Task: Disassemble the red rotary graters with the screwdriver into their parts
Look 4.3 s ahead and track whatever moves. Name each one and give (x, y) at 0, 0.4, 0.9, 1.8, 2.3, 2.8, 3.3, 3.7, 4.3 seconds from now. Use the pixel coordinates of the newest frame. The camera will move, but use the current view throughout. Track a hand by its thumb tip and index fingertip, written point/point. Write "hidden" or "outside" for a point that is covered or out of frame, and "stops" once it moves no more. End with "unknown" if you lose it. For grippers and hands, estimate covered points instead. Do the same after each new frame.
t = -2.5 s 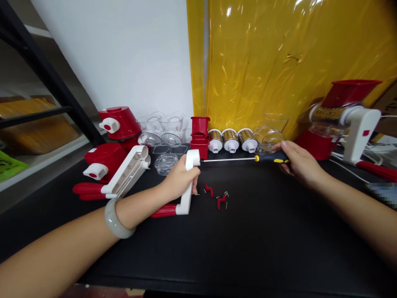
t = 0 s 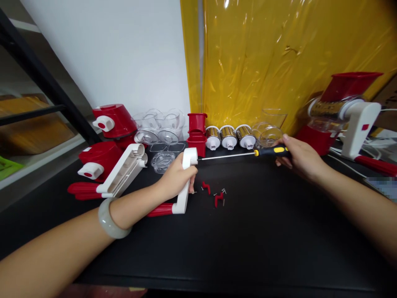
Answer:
black and yellow screwdriver: (254, 151) (255, 152) (255, 151) (256, 151) (257, 150) (263, 155) (261, 151) (264, 148) (265, 151)

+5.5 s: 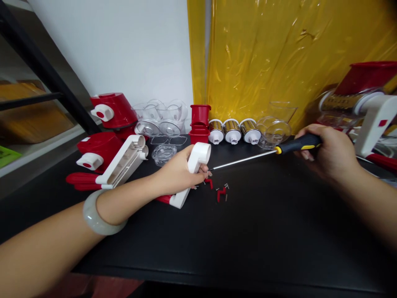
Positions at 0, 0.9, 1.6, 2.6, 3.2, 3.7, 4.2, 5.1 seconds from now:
black and yellow screwdriver: (275, 151) (290, 141) (289, 154) (283, 145) (270, 144) (264, 145) (260, 160) (265, 164)
white crank handle with red grip: (187, 183) (182, 175) (172, 173) hidden (181, 173) (181, 180) (182, 180) (183, 177)
left hand: (210, 177)/(206, 159) (203, 166)/(195, 153) (195, 184)/(181, 159) unknown
right hand: (305, 131)/(300, 139) (334, 124)/(326, 130) (337, 127)/(328, 135) (329, 124)/(323, 128) (304, 124)/(298, 143) (300, 131)/(293, 139) (274, 147)/(282, 171) (273, 151)/(281, 176)

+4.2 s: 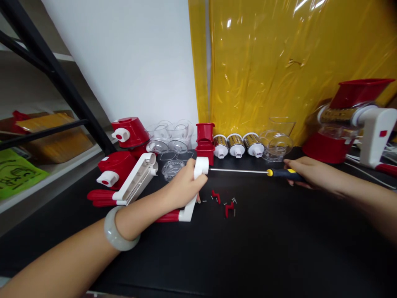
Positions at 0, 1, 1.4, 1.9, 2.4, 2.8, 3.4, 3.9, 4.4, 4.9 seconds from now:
black and yellow screwdriver: (267, 172) (271, 176) (271, 166) (270, 177) (275, 165) (274, 162) (270, 162) (269, 174) (274, 165) (272, 180)
white crank handle with red grip: (192, 195) (193, 192) (190, 193) (200, 178) (191, 189) (192, 182) (189, 191) (198, 176) (189, 196) (201, 184)
left hand: (202, 179)/(201, 174) (204, 177)/(200, 173) (204, 173)/(200, 173) (204, 177)/(198, 168) (202, 174)/(199, 169) (201, 173)/(196, 164) (201, 171)/(198, 170) (201, 176)/(195, 163) (202, 174)/(200, 174) (202, 183)/(199, 167)
right hand: (279, 159)/(290, 184) (278, 164)/(289, 189) (298, 158)/(299, 169) (273, 162)/(285, 183) (306, 151)/(301, 165) (301, 141)/(295, 157) (309, 152)/(305, 166) (278, 155)/(282, 177) (313, 153)/(305, 164) (273, 162)/(284, 181)

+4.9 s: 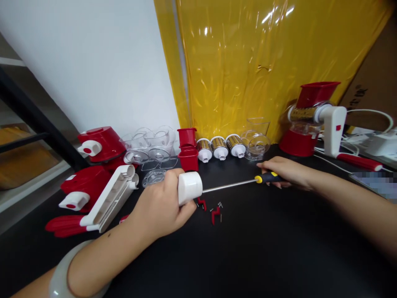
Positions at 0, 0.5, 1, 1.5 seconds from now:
black and yellow screwdriver: (256, 180) (260, 167) (259, 185) (262, 166)
white crank handle with red grip: (184, 195) (170, 214) (186, 195) (172, 215)
left hand: (185, 194)/(181, 177) (187, 184)/(184, 193) (186, 196)/(181, 176) (188, 181)/(186, 193)
right hand: (255, 163)/(266, 180) (288, 156)/(285, 163) (253, 170)/(269, 190) (282, 157)/(287, 168)

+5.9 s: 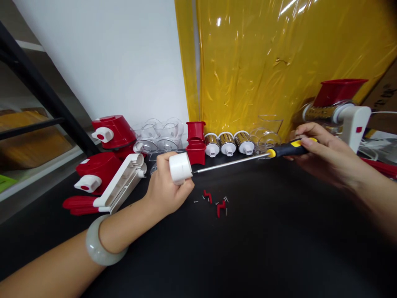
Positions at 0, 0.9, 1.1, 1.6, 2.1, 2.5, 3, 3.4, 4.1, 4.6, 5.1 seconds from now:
black and yellow screwdriver: (268, 154) (257, 154) (256, 158) (259, 153) (259, 152) (258, 157) (258, 153) (258, 153) (260, 152) (260, 152) (260, 156)
white crank handle with red grip: (177, 175) (181, 188) (179, 191) stops
left hand: (185, 180)/(174, 159) (188, 172)/(185, 165) (189, 173)/(187, 168) (191, 175)/(188, 169) (190, 172)/(187, 167) stops
right hand: (299, 141)/(300, 136) (294, 149)/(290, 139) (284, 139)/(276, 153) (289, 155)/(294, 137) (294, 145)/(299, 133) (313, 134)/(288, 141) (309, 139)/(295, 137) (291, 155)/(297, 135) (308, 139)/(295, 137) (313, 134)/(292, 139) (302, 134)/(287, 144)

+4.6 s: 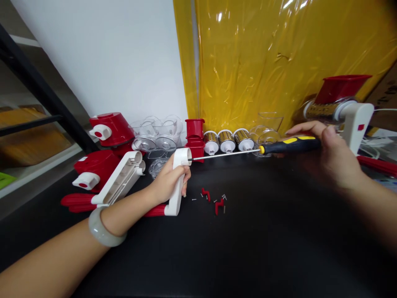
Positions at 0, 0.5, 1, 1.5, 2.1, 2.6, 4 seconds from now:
black and yellow screwdriver: (259, 150) (260, 154) (261, 154) (267, 152) (266, 154) (263, 155) (262, 157)
white crank handle with red grip: (176, 189) (177, 189) (178, 190) (179, 193) (179, 193) (180, 194) (182, 202)
left hand: (189, 169)/(186, 165) (189, 169)/(185, 165) (190, 171)/(186, 167) (193, 175)/(190, 170) (194, 176)/(191, 170) (194, 176)/(190, 170) (207, 192)/(201, 177)
right hand: (314, 131)/(292, 137) (303, 131)/(287, 142) (294, 136)/(289, 142) (294, 136)/(299, 137) (288, 142)/(293, 142) (286, 148)/(289, 141) (282, 146)/(290, 143)

